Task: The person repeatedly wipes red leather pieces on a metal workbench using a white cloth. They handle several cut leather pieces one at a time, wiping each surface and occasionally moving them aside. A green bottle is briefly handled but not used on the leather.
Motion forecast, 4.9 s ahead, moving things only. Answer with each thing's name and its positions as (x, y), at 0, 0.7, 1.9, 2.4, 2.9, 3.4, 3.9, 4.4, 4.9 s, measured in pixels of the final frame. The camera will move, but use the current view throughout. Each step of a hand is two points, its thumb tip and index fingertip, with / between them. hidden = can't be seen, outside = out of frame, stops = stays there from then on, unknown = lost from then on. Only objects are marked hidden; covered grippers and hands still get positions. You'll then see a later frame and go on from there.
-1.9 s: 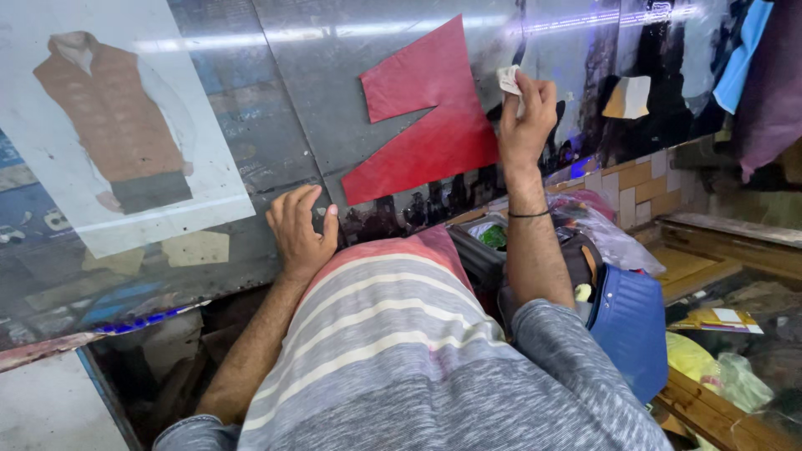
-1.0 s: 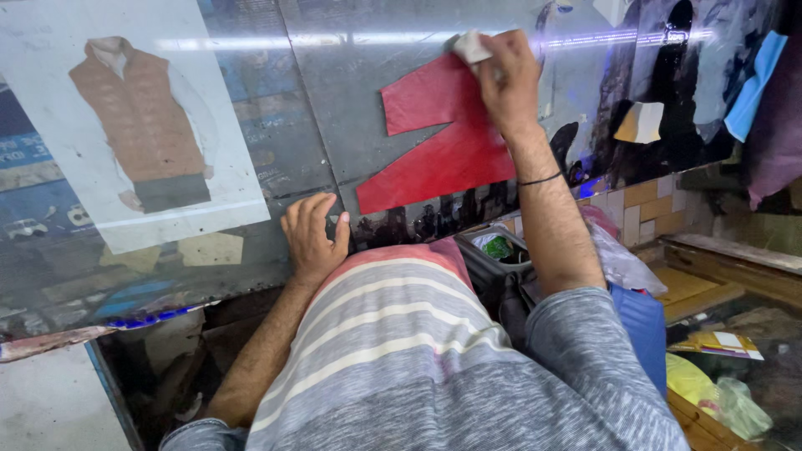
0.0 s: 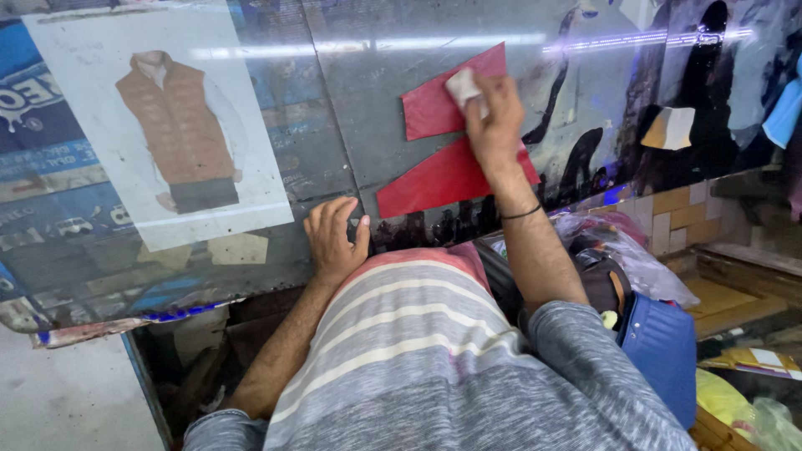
white cloth: (464, 88) (504, 57) (433, 153) (474, 135) (430, 168) (405, 230) (460, 180) (553, 149) (490, 132)
left hand: (366, 221)/(354, 200) (362, 218)/(349, 196) (354, 218)/(341, 197) (356, 217)/(343, 196) (345, 214)/(335, 196) (348, 212)/(338, 195) (351, 212)/(340, 192) (362, 213)/(351, 192) (384, 216)/(371, 196)
right hand: (462, 106)/(462, 84) (508, 76)/(508, 51) (444, 163)/(442, 143) (475, 142)/(479, 128) (426, 185)/(425, 168) (424, 235)/(414, 220) (465, 194)/(468, 178) (550, 161)/(556, 146) (504, 137)/(502, 120)

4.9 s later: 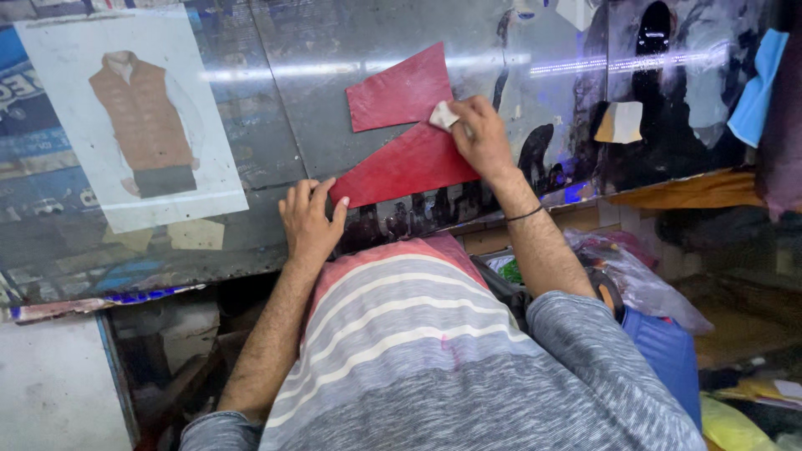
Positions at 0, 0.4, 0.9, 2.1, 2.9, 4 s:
white cloth: (444, 116) (485, 89) (486, 86) (480, 78) (480, 88) (312, 129)
notched red leather piece: (420, 132) (391, 137) (395, 136) (323, 162) (300, 178) outside
left hand: (345, 201)/(332, 181) (342, 200)/(332, 200) (371, 184)/(370, 172) (401, 173)/(406, 158) (339, 191)/(342, 182) (66, 398)/(89, 396)
right hand: (459, 122)/(453, 104) (489, 85)/(492, 72) (490, 84)/(493, 71) (484, 76)/(485, 63) (485, 79)/(489, 69) (320, 126)/(310, 114)

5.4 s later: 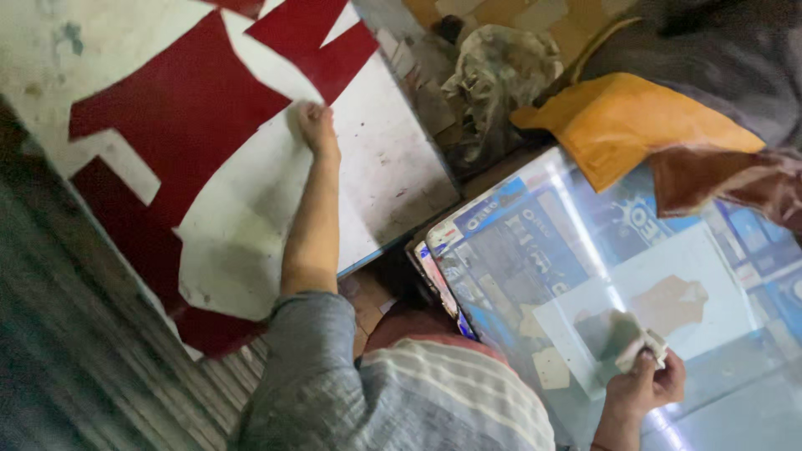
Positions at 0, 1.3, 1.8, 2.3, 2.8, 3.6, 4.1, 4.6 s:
white cloth: (642, 350) outside outside outside outside outside outside outside
notched red leather piece: hidden outside outside outside (729, 442) outside (722, 443) (717, 422)
left hand: (329, 103)/(317, 100) outside outside outside outside (761, 430)/(750, 412) (704, 415)/(755, 405) (705, 389)/(724, 360)
right hand: (647, 356)/(659, 348) outside outside outside outside outside outside outside

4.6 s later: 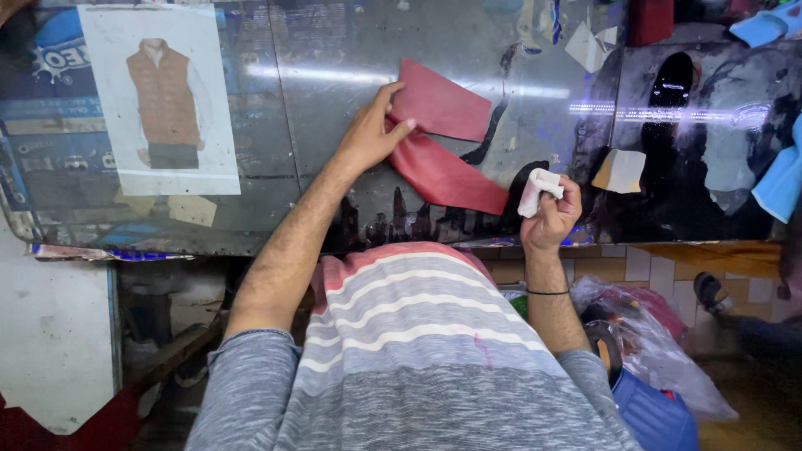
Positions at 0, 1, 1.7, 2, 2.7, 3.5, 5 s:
white cloth: (539, 189) (443, 115) (404, 135) (438, 142) (411, 47) (502, 85) (469, 129)
left hand: (414, 124)/(402, 81) (388, 173)/(377, 147) (392, 175)/(387, 172) (391, 174)/(388, 169) (390, 178)/(388, 169) (394, 182)/(393, 170) (395, 185)/(394, 174)
right hand: (549, 191)/(559, 178) (452, 130)/(447, 116) (429, 123)/(409, 110) (465, 136)/(443, 124) (425, 59)/(407, 43) (503, 105)/(497, 86) (490, 135)/(483, 118)

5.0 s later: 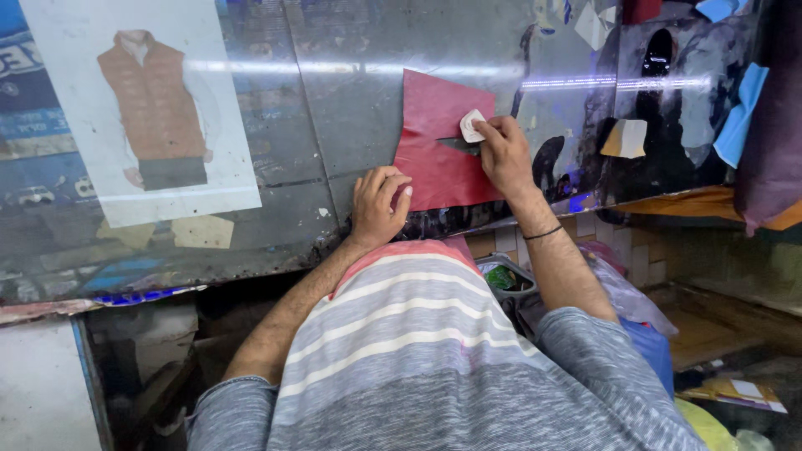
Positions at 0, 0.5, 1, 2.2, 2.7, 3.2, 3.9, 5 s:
white cloth: (472, 125) (507, 90) (517, 99) (494, 118) (406, 128) (506, 123) (536, 121) (718, 108)
notched red leather piece: (441, 145) (441, 145) (441, 145) (441, 145) (441, 145) (441, 145) (441, 145) (477, 169)
left hand: (409, 191)/(407, 179) (409, 191)/(407, 181) (411, 193)/(409, 183) (408, 191)/(405, 181) (409, 191)/(408, 181) (408, 193)/(407, 184) (399, 193)/(395, 182) (503, 172)/(507, 161)
right hand: (494, 130)/(487, 114) (510, 106)/(506, 89) (515, 118)/(517, 99) (492, 132)/(494, 116) (433, 124)/(422, 107) (508, 134)/(509, 116) (536, 136)/(540, 116) (721, 119)/(729, 105)

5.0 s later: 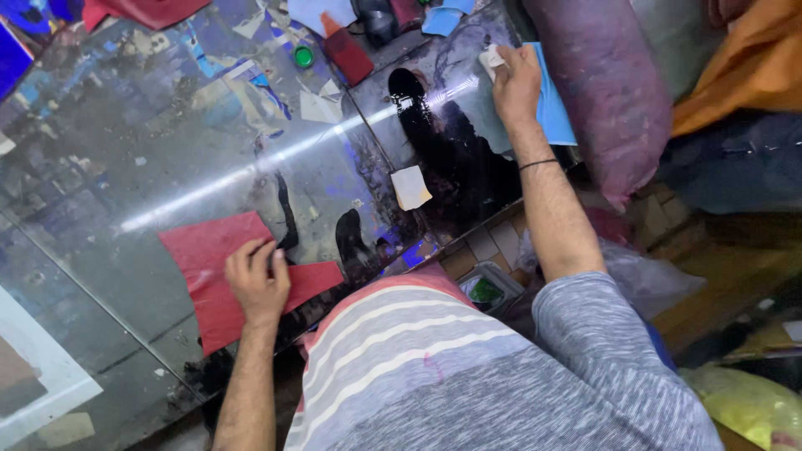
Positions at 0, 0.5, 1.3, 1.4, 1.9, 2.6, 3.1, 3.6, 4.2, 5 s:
white cloth: (493, 60) (438, 97) (279, 291) (271, 301) (320, 262) (333, 268) (271, 307) (229, 283) (239, 301) (212, 299)
notched red leather piece: (228, 273) (200, 299) (189, 292) stops
left hand: (277, 253)/(271, 243) (168, 331)/(156, 332) (197, 346)/(188, 335) (205, 349)/(199, 338) (221, 342)/(221, 335) (218, 339)/(215, 331) (212, 340)/(209, 329) (206, 342)/(203, 331) (198, 337)/(192, 326) (194, 338)/(181, 324)
right hand: (505, 68)/(499, 52) (452, 96)/(437, 91) (286, 296)/(279, 284) (285, 300)/(278, 287) (316, 271)/(313, 258) (329, 275)/(326, 264) (278, 310)/(271, 295) (242, 289)/(230, 277) (252, 309)/(240, 297) (228, 306)/(210, 293)

